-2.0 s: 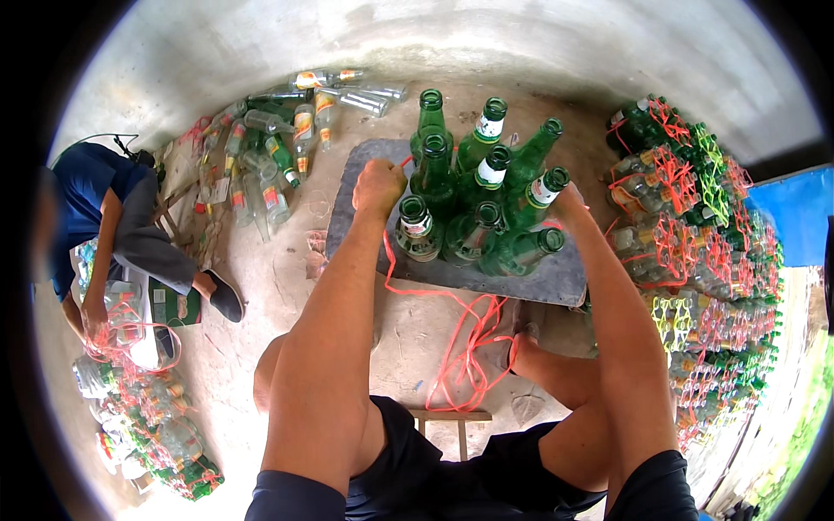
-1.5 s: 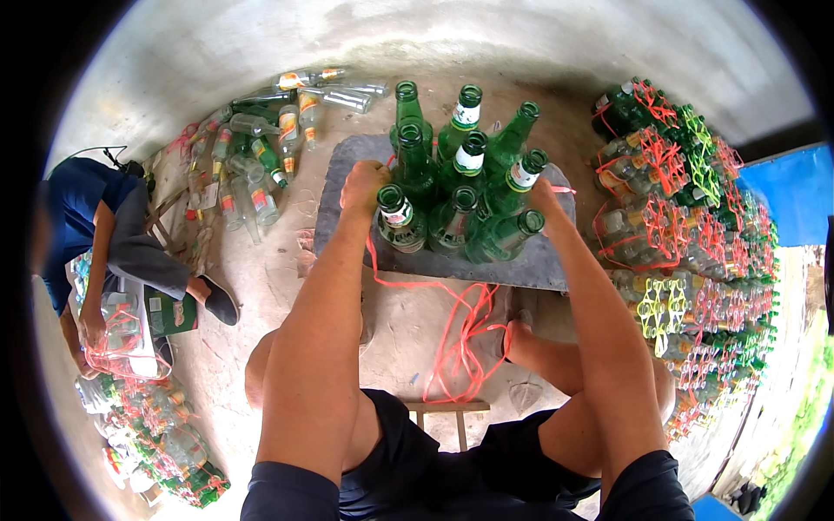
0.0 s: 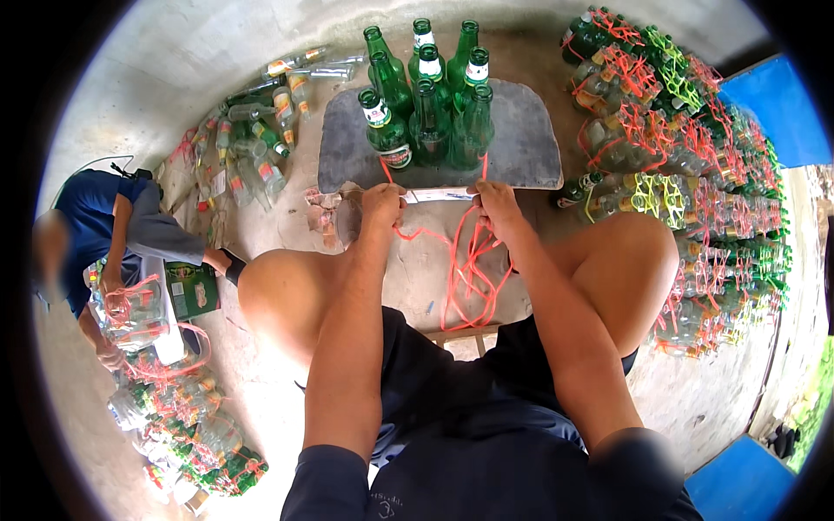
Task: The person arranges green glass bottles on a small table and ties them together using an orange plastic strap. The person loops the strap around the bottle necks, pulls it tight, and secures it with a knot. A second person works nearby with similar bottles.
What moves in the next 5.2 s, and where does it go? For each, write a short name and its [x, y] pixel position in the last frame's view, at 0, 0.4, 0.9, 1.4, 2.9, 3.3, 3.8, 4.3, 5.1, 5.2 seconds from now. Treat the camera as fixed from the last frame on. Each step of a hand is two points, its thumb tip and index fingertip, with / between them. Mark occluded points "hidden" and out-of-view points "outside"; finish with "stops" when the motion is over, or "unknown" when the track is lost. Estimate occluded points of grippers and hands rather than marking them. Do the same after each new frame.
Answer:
left hand: [395, 185]/[405, 191] [414, 201]/[422, 204] [452, 210]/[461, 214] [469, 199]/[483, 200] [463, 189]/[465, 188] [461, 184]/[464, 190] [449, 173]/[460, 176] [463, 188]/[458, 179] [462, 181]/[455, 170] [463, 178]/[455, 169]
right hand: [479, 182]/[469, 193] [479, 186]/[469, 195] [482, 178]/[473, 186] [477, 178]/[470, 186] [473, 175]/[479, 185] [472, 175]/[478, 179] [473, 177]/[475, 181] [473, 176]/[472, 182] [484, 166]/[480, 169] [489, 162]/[484, 165]

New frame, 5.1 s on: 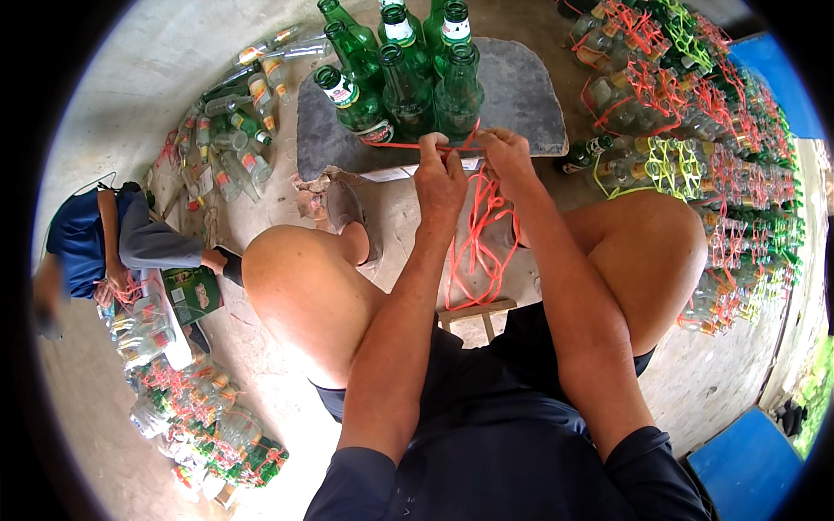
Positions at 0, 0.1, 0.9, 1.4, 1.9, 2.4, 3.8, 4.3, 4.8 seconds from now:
left hand: [454, 153]/[445, 142] [456, 150]/[445, 140] [445, 145]/[449, 145] [452, 141]/[451, 142] [454, 140]/[451, 141] [447, 139]/[448, 136] [444, 140]/[445, 138] [453, 138]/[457, 141] [456, 140]/[457, 142]
right hand: [479, 134]/[475, 138] [484, 129]/[479, 133] [494, 105]/[493, 114] [482, 131]/[487, 142] [479, 137]/[480, 144] [481, 133]/[482, 134] [484, 128]/[482, 126] [484, 132]/[483, 135] [467, 150]/[469, 161]

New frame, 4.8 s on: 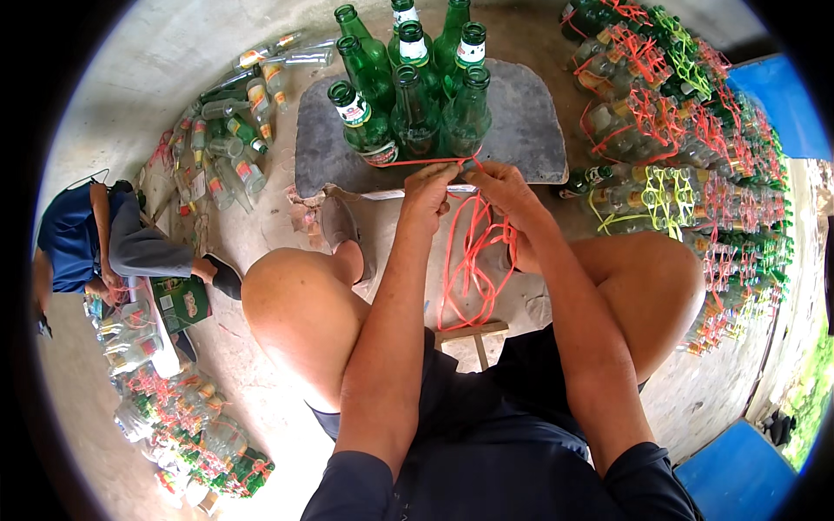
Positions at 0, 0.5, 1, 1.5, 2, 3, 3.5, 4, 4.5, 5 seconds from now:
right hand: [470, 176]/[471, 186] [458, 183]/[470, 193] [469, 181]/[470, 190] [471, 183]/[478, 188] [474, 185]/[474, 193] [490, 159]/[487, 169] [483, 186]/[478, 194] [483, 162]/[474, 172] [487, 163]/[480, 173] [485, 158]/[482, 174]

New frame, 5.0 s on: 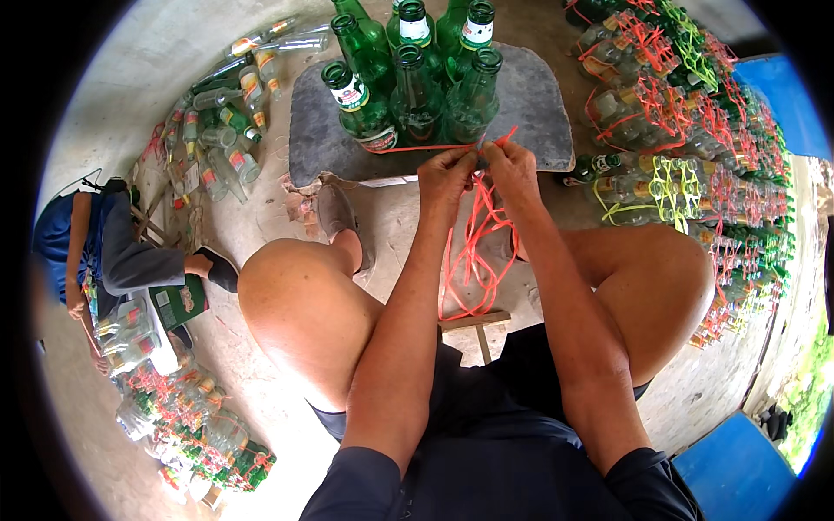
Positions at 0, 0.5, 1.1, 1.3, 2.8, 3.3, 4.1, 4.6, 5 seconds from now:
left hand: [476, 154]/[478, 155] [475, 153]/[477, 161] [472, 154]/[470, 160] [470, 154]/[467, 162] [471, 151]/[465, 157] [465, 148]/[454, 154] [461, 150]/[454, 153] [452, 152]/[453, 156] [445, 175]/[446, 173]
right hand: [489, 144]/[486, 161] [488, 145]/[479, 152] [478, 147]/[472, 154] [478, 149]/[472, 155] [479, 149]/[476, 159] [484, 147]/[478, 152] [485, 143]/[479, 151] [489, 147]/[481, 156] [526, 133]/[524, 138]

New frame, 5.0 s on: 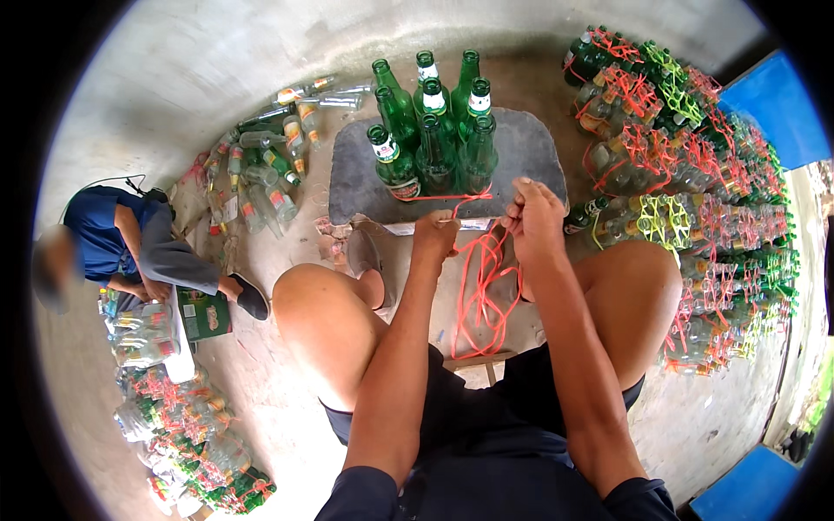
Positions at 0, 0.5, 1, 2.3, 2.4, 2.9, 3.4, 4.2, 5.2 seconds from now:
left hand: [457, 221]/[459, 220] [427, 181]/[417, 161] [444, 135]/[433, 133] [450, 138]/[430, 146] [452, 140]/[430, 148] [450, 148]/[427, 149] [446, 153]/[422, 151] [456, 161]/[434, 148] [454, 166]/[434, 152]
right hand: [519, 181]/[517, 185] [561, 142]/[561, 153] [545, 139]/[549, 143] [537, 133]/[543, 135] [537, 134]/[542, 135] [539, 137]/[544, 143] [541, 140]/[546, 142] [460, 55]/[456, 42] [429, 70]/[433, 58]

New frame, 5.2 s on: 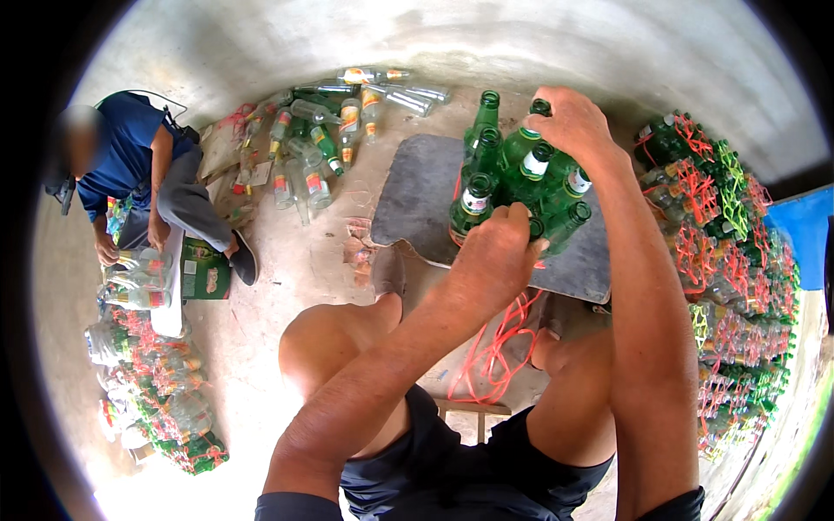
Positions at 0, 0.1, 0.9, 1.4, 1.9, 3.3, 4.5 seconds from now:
right hand: [535, 121]/[541, 107] [535, 119]/[545, 108] [536, 118]/[545, 108] [534, 115]/[544, 102] [534, 128]/[554, 126] [543, 158]/[543, 142] [536, 157]/[543, 130]

